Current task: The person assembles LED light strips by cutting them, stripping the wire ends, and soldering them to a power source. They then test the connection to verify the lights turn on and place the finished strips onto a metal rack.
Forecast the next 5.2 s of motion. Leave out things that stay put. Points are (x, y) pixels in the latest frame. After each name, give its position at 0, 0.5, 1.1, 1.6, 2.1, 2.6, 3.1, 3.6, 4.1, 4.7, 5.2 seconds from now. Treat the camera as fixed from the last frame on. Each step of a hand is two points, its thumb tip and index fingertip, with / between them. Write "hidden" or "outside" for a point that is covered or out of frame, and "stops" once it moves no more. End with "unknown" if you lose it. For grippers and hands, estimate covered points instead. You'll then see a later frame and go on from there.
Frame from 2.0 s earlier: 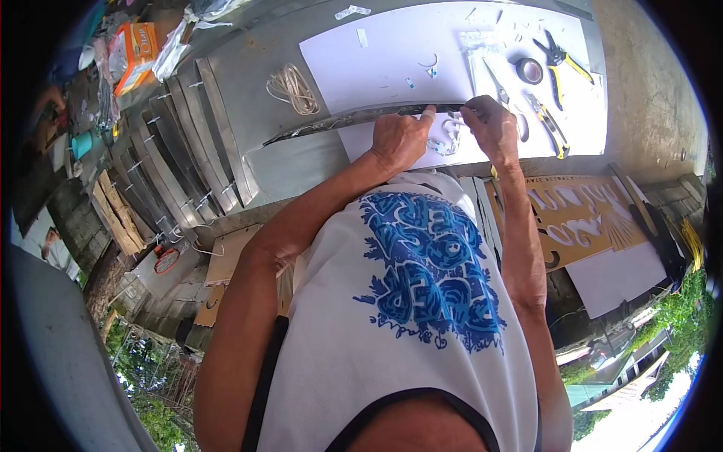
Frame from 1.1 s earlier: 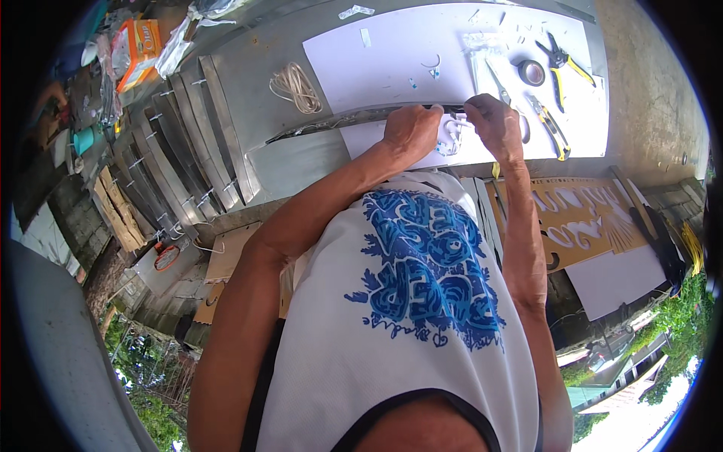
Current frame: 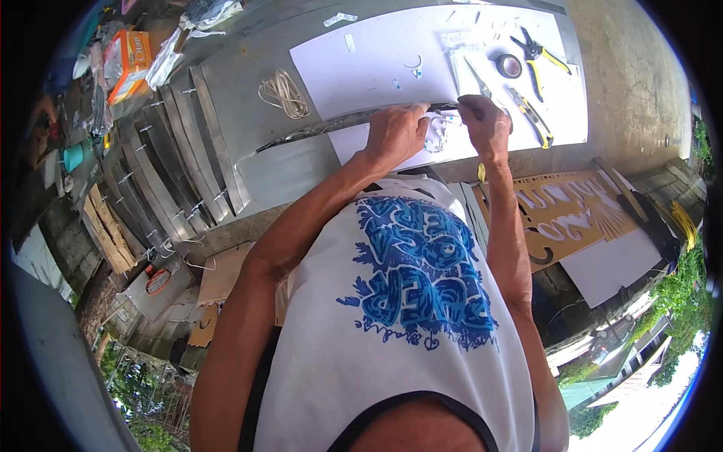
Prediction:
left hand: (425, 123)/(425, 113) (439, 99)/(440, 90) (436, 100)/(436, 92) (440, 101)/(439, 92) (448, 110)/(450, 101) (427, 116)/(432, 110) (430, 121)/(429, 120) (433, 130)/(427, 128) (431, 131)/(430, 126) (430, 140)/(429, 126) (424, 150)/(429, 119)
right hand: (463, 107)/(462, 100) (450, 91)/(449, 85) (441, 91)/(443, 88) (479, 88)/(475, 80) (461, 103)/(462, 101) (463, 113)/(463, 111) (456, 115)/(458, 113) (461, 118)/(462, 114) (455, 139)/(450, 122) (454, 135)/(450, 118) (448, 136)/(450, 120)

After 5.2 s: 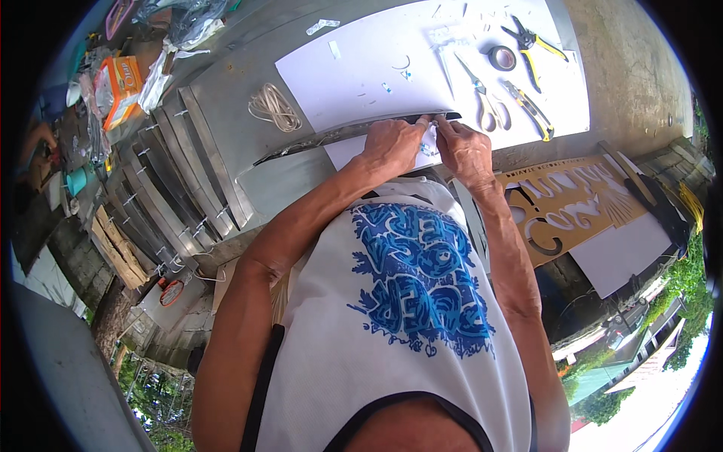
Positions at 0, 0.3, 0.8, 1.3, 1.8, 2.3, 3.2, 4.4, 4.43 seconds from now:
scissors with cream handles: (482, 94) (482, 94) (482, 94) (482, 94) (482, 94) (482, 94) (489, 119) (465, 115) (466, 115)
left hand: (416, 149)/(420, 117) (421, 148)/(422, 122) (421, 149)/(420, 130) (413, 141)/(416, 123) (414, 138)/(418, 124) (416, 135)/(414, 124) (418, 133)/(415, 120) (422, 137)/(421, 122) (422, 137)/(421, 121)
right hand: (440, 133)/(440, 117) (441, 135)/(441, 120) (440, 138)/(441, 125) (438, 133)/(441, 125) (437, 132)/(439, 127) (449, 127)/(448, 119) (498, 118)/(499, 113) (481, 120)/(477, 122) (480, 120)/(476, 123)

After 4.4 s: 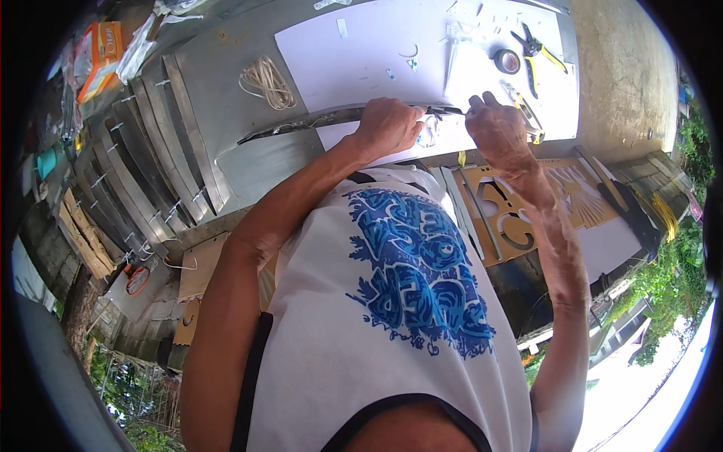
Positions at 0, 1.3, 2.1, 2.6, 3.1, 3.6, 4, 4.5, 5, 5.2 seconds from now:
scissors with cream handles: (470, 113) (477, 124) (473, 111) (476, 114) (469, 101) (473, 113) (478, 121) (492, 119) (500, 100) (500, 100)
left hand: (420, 129)/(419, 113) (424, 117)/(427, 104) (424, 123)/(416, 111) (428, 115)/(427, 109) stops
right hand: (482, 119)/(477, 121) (486, 140)/(486, 138) (480, 116)/(480, 118) (488, 122)/(488, 124) (477, 107)/(478, 106) (479, 127)/(477, 117) (484, 135)/(479, 118) (494, 125)/(493, 112) (461, 103)/(458, 93) (457, 103)/(455, 96)

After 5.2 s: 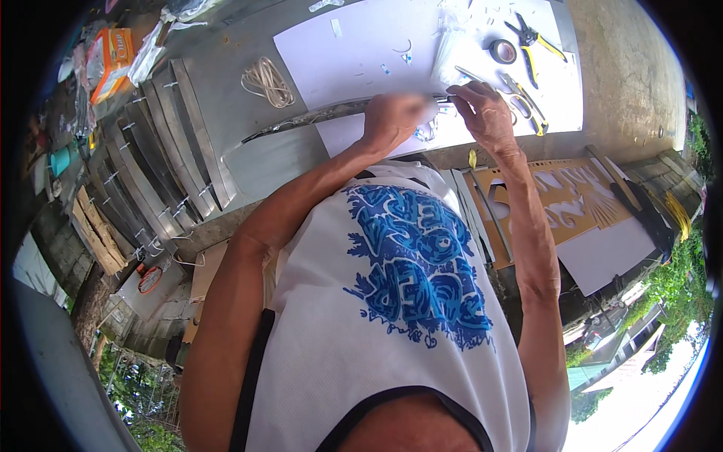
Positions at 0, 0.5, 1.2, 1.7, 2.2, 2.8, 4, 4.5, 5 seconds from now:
long black strip with LED strip: (345, 108) (344, 110) (345, 111) (345, 111) (331, 115) (258, 137) (348, 108) stops

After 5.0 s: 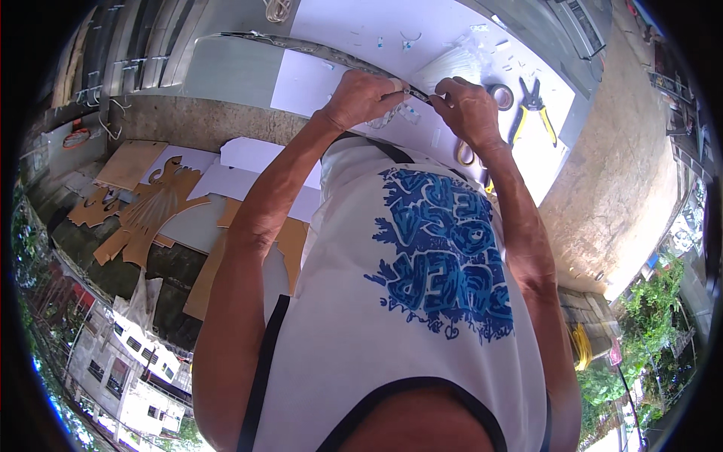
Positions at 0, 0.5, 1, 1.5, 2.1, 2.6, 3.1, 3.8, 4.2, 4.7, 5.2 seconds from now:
long black strip with LED strip: (334, 55) (332, 55) (331, 56) (333, 58) (313, 65) (316, 64) (320, 61) (321, 58) stops
scissors with cream handles: (463, 145) (462, 119) (458, 126) (454, 123) (434, 115) (432, 113) (431, 115) (423, 119) (430, 126) (425, 122) (422, 119)
left hand: (408, 99)/(403, 89) (410, 101)/(403, 91) (408, 101)/(401, 93) (406, 103)/(396, 97) (385, 109)/(384, 98) (385, 112)/(387, 99) (387, 110)/(391, 96) stops
right hand: (437, 97)/(441, 94) (463, 135)/(472, 120) (466, 141)/(460, 120) (462, 130)/(464, 130) (447, 121)/(445, 120) (451, 121)/(442, 114) (453, 132)/(446, 121) (438, 135)/(435, 126) (443, 136)/(445, 134) (437, 127)/(440, 130) (433, 128)/(434, 132)

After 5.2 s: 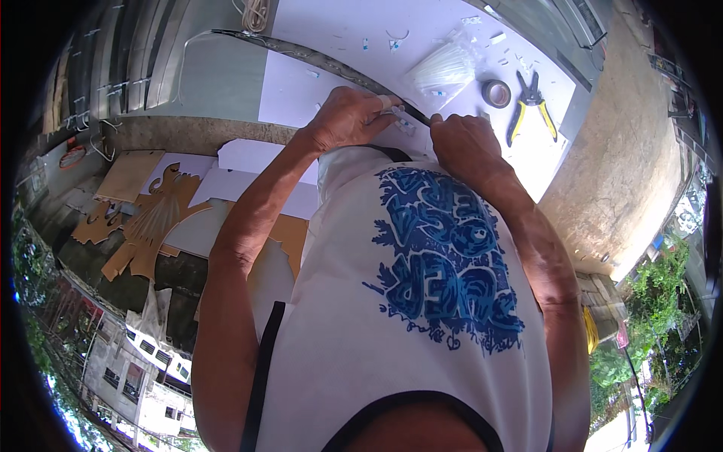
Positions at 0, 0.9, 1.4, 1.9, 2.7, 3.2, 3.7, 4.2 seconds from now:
scissors with cream handles: (432, 124) (416, 126) (430, 133) (427, 129) (422, 123) (422, 122) (417, 119) (416, 119)
left hand: (391, 120)/(400, 103) (374, 118)/(385, 104) (383, 114)/(387, 104) stops
right hand: (444, 136)/(445, 138) (429, 138)/(431, 140) (440, 139)/(443, 145) (436, 138)/(439, 146) (438, 133)/(439, 138) (431, 131)/(436, 137) (429, 128)/(432, 134) (428, 130)/(430, 135)

